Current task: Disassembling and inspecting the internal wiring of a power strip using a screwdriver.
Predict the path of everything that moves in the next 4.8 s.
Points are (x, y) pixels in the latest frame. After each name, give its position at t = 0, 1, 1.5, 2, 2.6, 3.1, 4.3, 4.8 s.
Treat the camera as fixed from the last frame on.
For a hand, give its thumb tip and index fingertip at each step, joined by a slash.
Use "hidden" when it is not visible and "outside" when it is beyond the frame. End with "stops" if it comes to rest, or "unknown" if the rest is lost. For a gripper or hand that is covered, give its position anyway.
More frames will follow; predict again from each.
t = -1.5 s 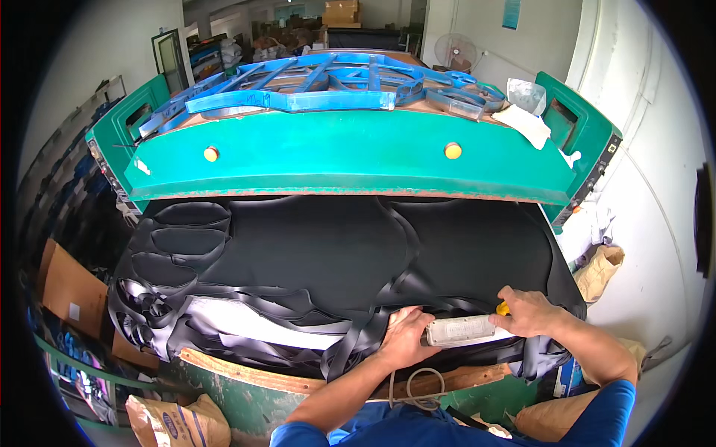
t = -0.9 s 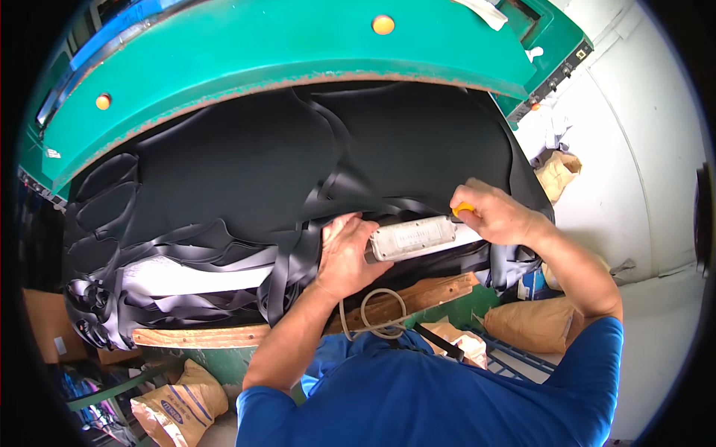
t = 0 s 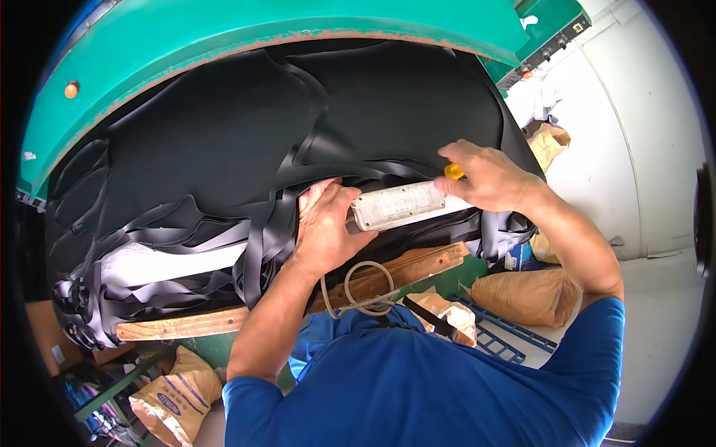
white power strip body with cord: (398, 209) (390, 209) (394, 209) (383, 210) (388, 210) (400, 209) (410, 184) (412, 181)
white power strip back cover: (398, 205) (391, 206) (395, 206) (383, 208) (388, 208) (400, 205) (410, 178) (407, 165)
yellow-handled screwdriver: (452, 173) (449, 177) (452, 177) (463, 184) (457, 192) hidden (472, 142) (468, 142)
left hand: (366, 232)/(357, 192) (354, 236)/(351, 197) (356, 235)/(352, 195) (350, 241)/(344, 199) (353, 240)/(346, 199) (396, 230)/(389, 184) (410, 204)/(393, 168) (425, 180)/(402, 159)
right hand: (446, 177)/(443, 161) (440, 181)/(437, 168) (442, 182)/(448, 165) (451, 194)/(458, 182) (450, 203)/(455, 191) (446, 206)/(445, 193) (465, 143)/(470, 139) (432, 168)/(421, 136)

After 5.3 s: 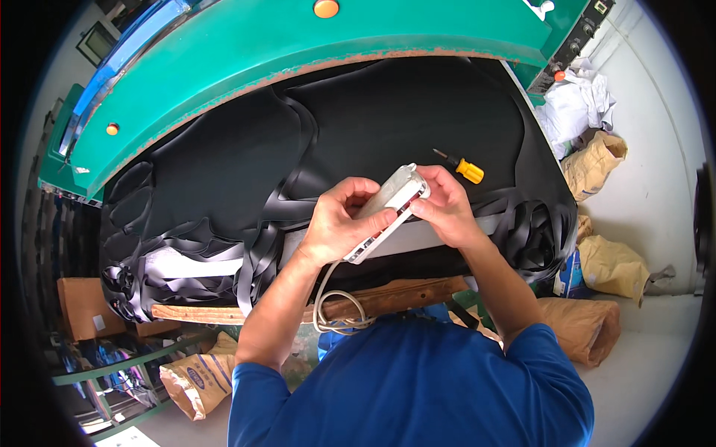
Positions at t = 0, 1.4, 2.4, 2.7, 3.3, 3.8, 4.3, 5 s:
white power strip body with cord: (388, 219) (397, 235) (388, 234) (383, 238) (378, 238) (377, 244) (377, 244) (373, 238)
white power strip back cover: (383, 201) (396, 231) (388, 231) (382, 235) (377, 235) (352, 198) (305, 171) (294, 185)
yellow-handled screwdriver: (462, 167) (446, 206) (421, 208) (413, 209) (390, 212) (433, 153) (429, 158) (429, 158)
left hand: (394, 216)/(381, 191) (388, 253)/(390, 212) (384, 253)/(371, 205) (377, 260)/(361, 219) (381, 258)/(361, 220) (357, 228)/(336, 197) (315, 192)/(279, 169) (349, 272)/(338, 234)
right hand: (411, 204)/(408, 173) (438, 217)/(447, 203) (411, 207)/(421, 199) (411, 215)/(415, 205) (397, 220)/(388, 206) (437, 167)/(442, 157) (420, 226)/(403, 188) (403, 241)/(379, 219)

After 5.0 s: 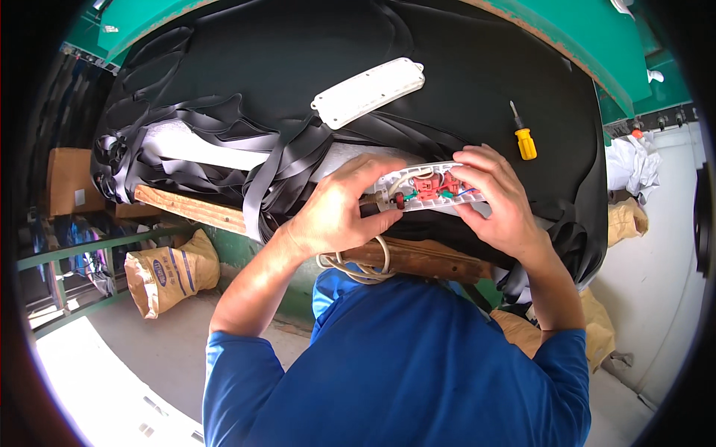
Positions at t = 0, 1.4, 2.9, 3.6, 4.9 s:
white power strip body with cord: (431, 187) (439, 160) (410, 122) stops
yellow-handled screwdriver: (522, 135) (522, 135) (473, 162) (433, 163) (421, 165)
left hand: (394, 213)/(404, 166) (392, 186)/(398, 142) (389, 174)/(388, 147) (389, 174)/(392, 146) (380, 159)/(396, 154)
right hand: (460, 203)/(454, 170) (472, 174)/(466, 135) (474, 158)/(480, 149) (416, 168)/(426, 156) (411, 181)/(418, 160)

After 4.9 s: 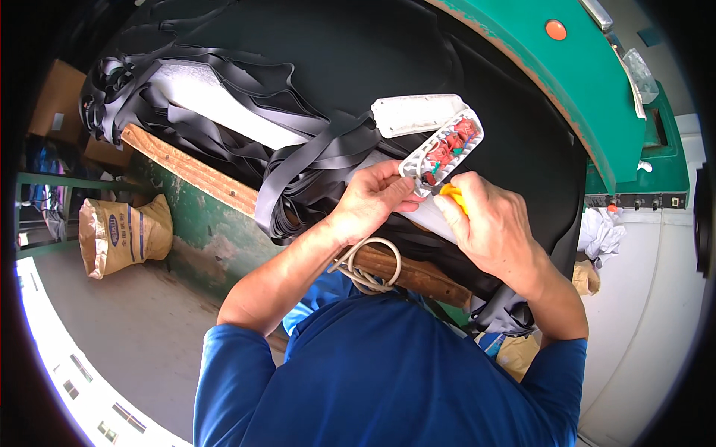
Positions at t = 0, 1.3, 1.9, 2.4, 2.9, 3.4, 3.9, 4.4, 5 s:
white power strip body with cord: (442, 151) (455, 142) (444, 139) (445, 140) (443, 141) (444, 139) (442, 137) (447, 146) (447, 144)
yellow-handled screwdriver: (451, 194) (418, 204) (426, 188) (433, 197) (439, 185) (441, 198) (441, 194) (460, 185) (448, 184)
right hand: (443, 207)/(454, 190) (428, 222)/(431, 201) (432, 225)/(428, 195) (441, 211)/(435, 190) (438, 206)/(436, 176) (437, 200)/(430, 143) (441, 198)/(435, 167) (450, 190)/(453, 160) (441, 188)/(441, 158)

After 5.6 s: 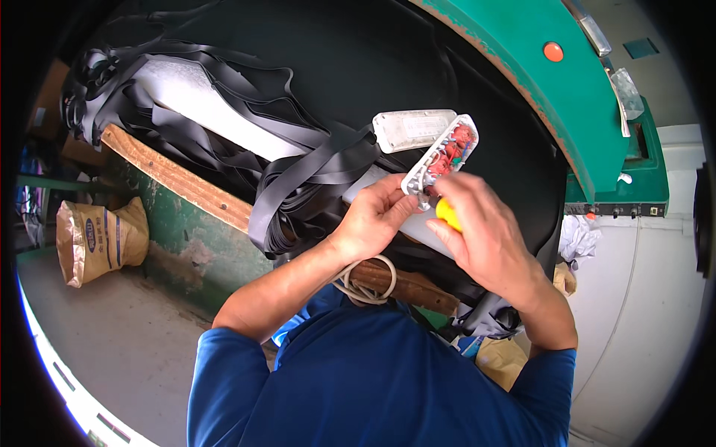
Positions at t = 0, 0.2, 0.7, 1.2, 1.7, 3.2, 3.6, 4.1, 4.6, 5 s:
white power strip body with cord: (441, 158) (439, 156) (442, 159) (441, 160) (440, 160) (433, 164) (462, 176) (473, 187) stops
yellow-handled screwdriver: (445, 210) (446, 209) (448, 227) (454, 204) (448, 212) (483, 202) (497, 190) stops
left hand: (418, 201)/(426, 181) (416, 200)/(420, 180) (416, 200)/(422, 181) (416, 199)/(423, 181) (413, 200)/(420, 182) (395, 194)/(405, 183) (419, 197)/(425, 193) (436, 201)/(430, 207) (417, 214)/(409, 228) (417, 206)/(410, 225)
right hand: (438, 223)/(444, 207) (443, 217)/(447, 198) (438, 222)/(437, 202) (448, 211)/(447, 188) (440, 215)/(441, 178) (487, 212)/(494, 206) (491, 200)/(510, 181) (480, 193)/(472, 182) (471, 198)/(466, 188) (471, 197)/(469, 186)

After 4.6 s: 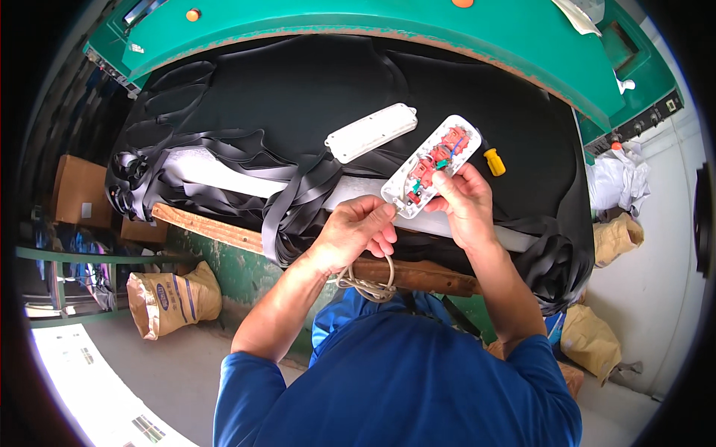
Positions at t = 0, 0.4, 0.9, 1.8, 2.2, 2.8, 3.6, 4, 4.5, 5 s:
white power strip body with cord: (432, 167) (431, 163) (440, 159) (470, 154) (458, 154) (444, 159) (441, 158) (439, 159) stops
left hand: (390, 205)/(393, 220) (386, 198)/(392, 217) (385, 174)/(389, 188) (404, 153)/(406, 153) (430, 155)/(431, 141) (419, 159)/(425, 150) (431, 167)/(428, 156) (431, 167)/(428, 160) (431, 165)/(429, 154) (429, 166)/(427, 163)
right hand: (439, 173)/(436, 166) (437, 172)/(437, 164) (444, 164)/(443, 160) (474, 160)/(471, 152) (460, 162)/(458, 150) (454, 167)/(464, 144) (438, 176)/(461, 151) (436, 176)/(459, 151) stops

